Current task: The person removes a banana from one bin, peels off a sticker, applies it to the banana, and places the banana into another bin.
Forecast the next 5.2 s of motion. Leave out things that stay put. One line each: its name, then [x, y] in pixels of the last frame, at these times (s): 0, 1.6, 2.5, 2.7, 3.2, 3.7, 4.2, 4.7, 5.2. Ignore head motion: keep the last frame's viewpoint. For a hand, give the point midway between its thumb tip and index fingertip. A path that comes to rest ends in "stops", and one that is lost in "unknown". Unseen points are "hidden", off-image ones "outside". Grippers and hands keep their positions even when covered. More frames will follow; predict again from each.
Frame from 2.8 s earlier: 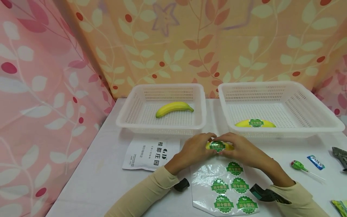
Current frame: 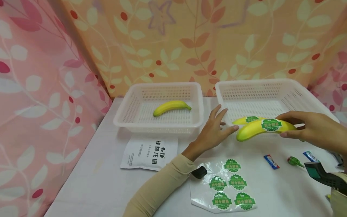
yellow banana with green label: [267, 127] [248, 112] stops
left hand: [232, 118] [233, 118] [233, 118] [233, 118] [232, 121] [191, 128] [132, 112] [124, 114] [123, 114]
right hand: [280, 128] [258, 114] [249, 117] [244, 123] [243, 128] [242, 128] [242, 127] [242, 127] [223, 115]

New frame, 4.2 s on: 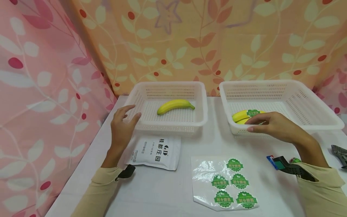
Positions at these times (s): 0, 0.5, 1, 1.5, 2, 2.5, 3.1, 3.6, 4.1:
yellow banana with green stem: [176, 104] [176, 104] [176, 104] [176, 104] [176, 104] [174, 104] [174, 108] [173, 111] [173, 100]
left hand: [137, 110] [129, 112] stops
right hand: [246, 127] [246, 128] [227, 115] [195, 105] [178, 105] [177, 103] [178, 105] [179, 112] [180, 102]

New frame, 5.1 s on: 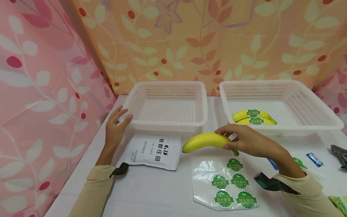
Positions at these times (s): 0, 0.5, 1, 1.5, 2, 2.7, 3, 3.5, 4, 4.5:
yellow banana with green stem: [211, 140] [217, 144] [218, 141] stops
white sheet of green stickers: [223, 182] [223, 182] [223, 182] [223, 182] [223, 182] [219, 178] [218, 175] [215, 167] [219, 180] [222, 185]
round green sticker: [234, 165] [234, 165] [234, 165] [234, 165] [234, 165] [230, 160] [228, 154] [227, 148] [229, 148] [226, 146]
left hand: [128, 112] [128, 111] [144, 113] [198, 152] [223, 168] [220, 164] [220, 158] [218, 152] [222, 163] [226, 163]
right hand: [218, 141] [224, 145] [225, 144] [226, 144] [226, 143] [234, 150] [230, 155] [226, 153] [233, 150] [232, 144]

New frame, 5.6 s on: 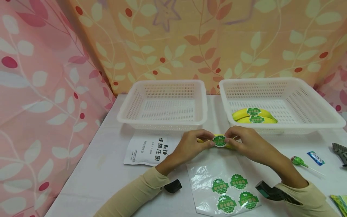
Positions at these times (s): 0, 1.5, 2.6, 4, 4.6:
yellow banana with green stem: [218, 142] [217, 146] [216, 146] [262, 138] [271, 136]
round green sticker: [220, 141] [213, 144] [213, 146] [265, 137] [274, 134]
left hand: [215, 141] [211, 143] [211, 147] [221, 140] [238, 120]
right hand: [224, 143] [217, 144] [213, 148] [265, 139] [275, 136]

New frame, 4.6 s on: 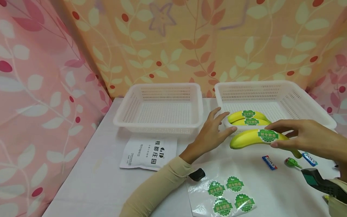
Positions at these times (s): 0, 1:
yellow banana with green stem: [265, 137] [253, 98]
round green sticker: [268, 136] [255, 97]
right hand: [269, 137] [257, 100]

